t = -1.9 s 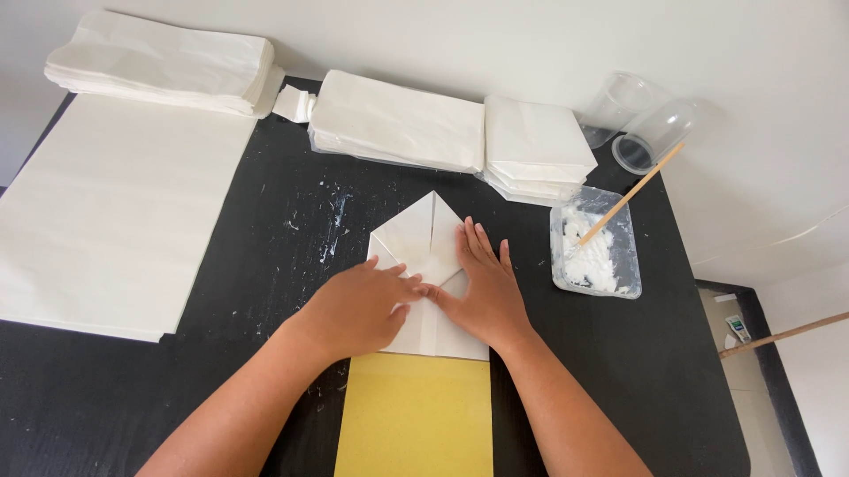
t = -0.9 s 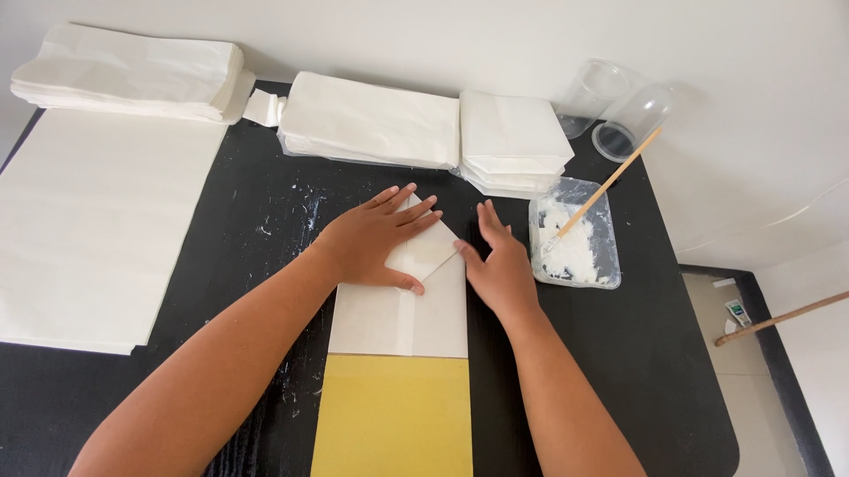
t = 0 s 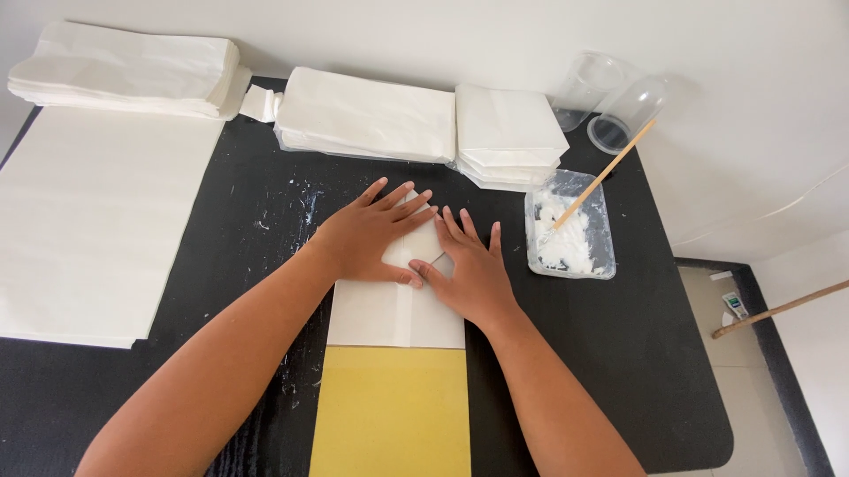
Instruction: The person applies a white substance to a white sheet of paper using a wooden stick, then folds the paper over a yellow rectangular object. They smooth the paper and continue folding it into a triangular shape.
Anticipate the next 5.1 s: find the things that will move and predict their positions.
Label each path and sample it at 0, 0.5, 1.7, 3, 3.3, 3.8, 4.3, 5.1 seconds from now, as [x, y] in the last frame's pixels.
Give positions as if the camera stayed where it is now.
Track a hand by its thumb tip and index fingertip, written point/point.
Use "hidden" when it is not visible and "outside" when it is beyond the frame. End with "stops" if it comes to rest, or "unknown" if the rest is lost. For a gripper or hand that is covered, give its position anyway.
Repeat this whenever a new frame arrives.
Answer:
left hand: [423, 287]/[435, 216] [400, 317]/[406, 275] [421, 271]/[418, 202] [393, 335]/[403, 290] [378, 288]/[391, 284] [422, 223]/[411, 191] [422, 232]/[408, 195] [378, 273]/[398, 240]
right hand: [409, 264]/[435, 221] [408, 265]/[435, 223] [427, 258]/[453, 223] [405, 268]/[430, 225] [396, 281]/[433, 226] [397, 281]/[433, 226] [396, 282]/[433, 226] [406, 291]/[402, 246]

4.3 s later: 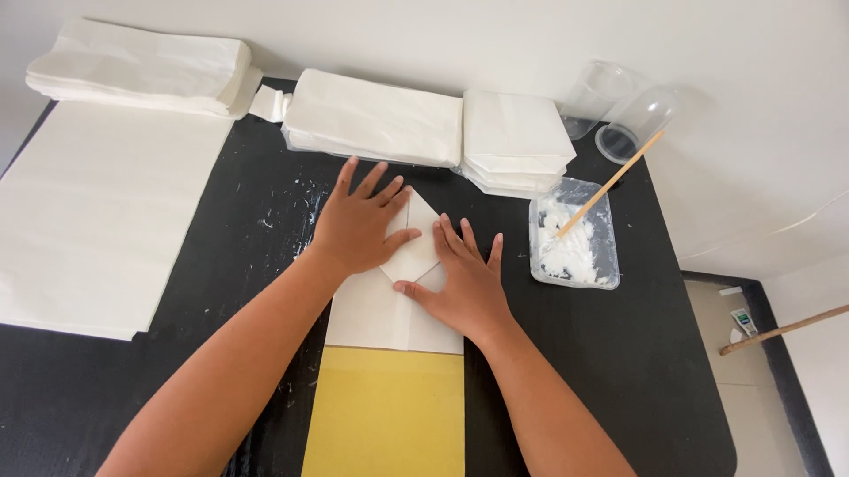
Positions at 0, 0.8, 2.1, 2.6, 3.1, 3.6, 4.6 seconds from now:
white folded paper bag: [401, 274] [400, 276] [401, 307] [401, 311] [407, 327] [402, 331] [401, 332]
yellow rectangular board: [387, 412] [391, 411] [431, 425] [429, 430] [419, 443] [402, 449] [401, 449]
left hand: [424, 235]/[412, 198] [378, 275]/[399, 243] [396, 298]/[415, 255] [399, 304]/[422, 271] [403, 313]/[407, 293] [398, 307]/[406, 275] [407, 308]/[414, 292]
right hand: [396, 284]/[435, 230] [406, 293]/[403, 248] [404, 303]/[398, 301] [406, 307]/[400, 310] [414, 293]/[406, 299] [411, 287]/[404, 290] [412, 285]/[406, 288]

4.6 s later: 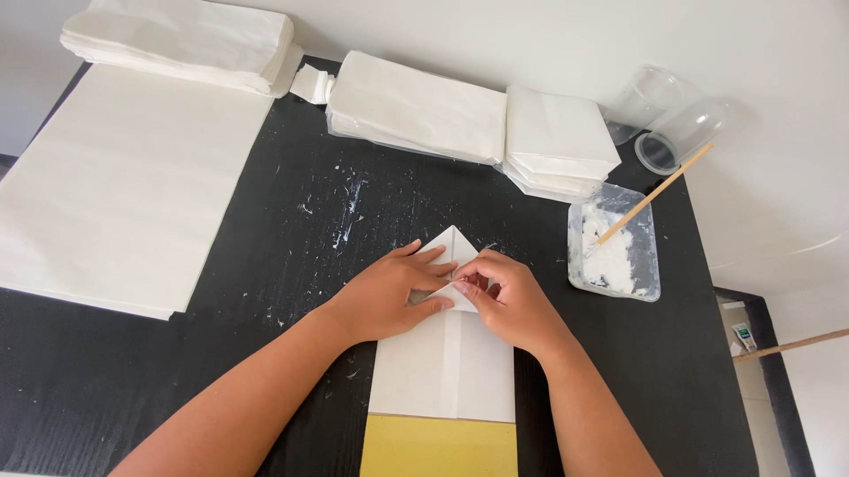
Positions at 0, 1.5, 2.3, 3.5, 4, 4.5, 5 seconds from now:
white folded paper bag: [446, 331] [452, 318] [458, 316] [468, 323] [443, 369] [441, 381] [442, 383]
yellow rectangular board: [439, 448] [440, 443] [449, 444] [473, 447] [523, 459] stops
left hand: [456, 308]/[458, 291] [450, 289]/[426, 229] [456, 288]/[438, 254] [453, 297]/[442, 274] [448, 288]/[443, 282] [437, 289]/[441, 287] [433, 289]/[437, 291]
right hand: [459, 285]/[451, 286] [464, 266]/[500, 264] [469, 266]/[493, 259] [470, 273]/[494, 263] [430, 321]/[449, 290] [422, 328]/[444, 272] [418, 331]/[439, 297]

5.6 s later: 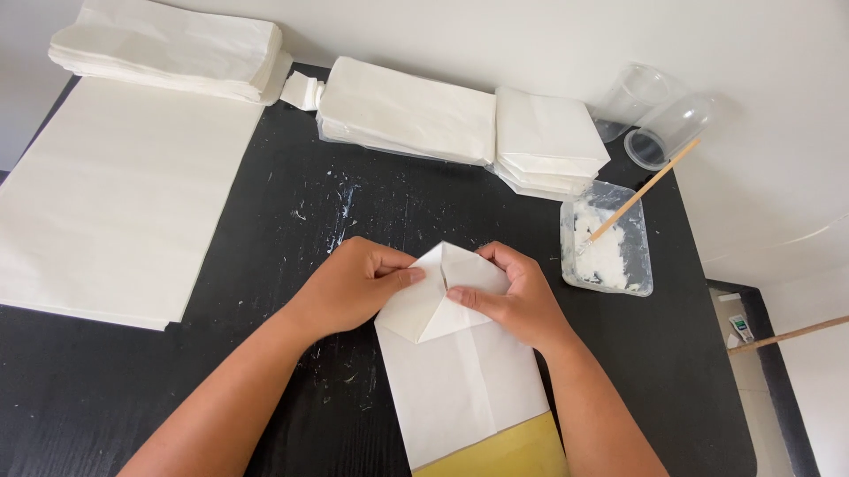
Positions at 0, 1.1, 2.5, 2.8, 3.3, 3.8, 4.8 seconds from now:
white folded paper bag: [459, 355] [454, 359] [441, 316] [440, 317] [440, 318] [438, 318] [436, 326]
yellow rectangular board: [501, 454] [487, 458] [435, 442] [435, 442] [435, 444] [432, 446] [430, 451]
left hand: [411, 277]/[423, 270] [445, 285]/[463, 273] [443, 250]/[449, 248] [445, 253]/[444, 247] [441, 262]/[434, 210] [440, 271]/[438, 215] [438, 272]/[434, 222]
right hand: [449, 294]/[464, 273] [443, 294]/[457, 273] [454, 259]/[471, 244] [456, 258]/[470, 243] [459, 252]/[469, 247] [471, 245]/[472, 249] [461, 250]/[468, 257]

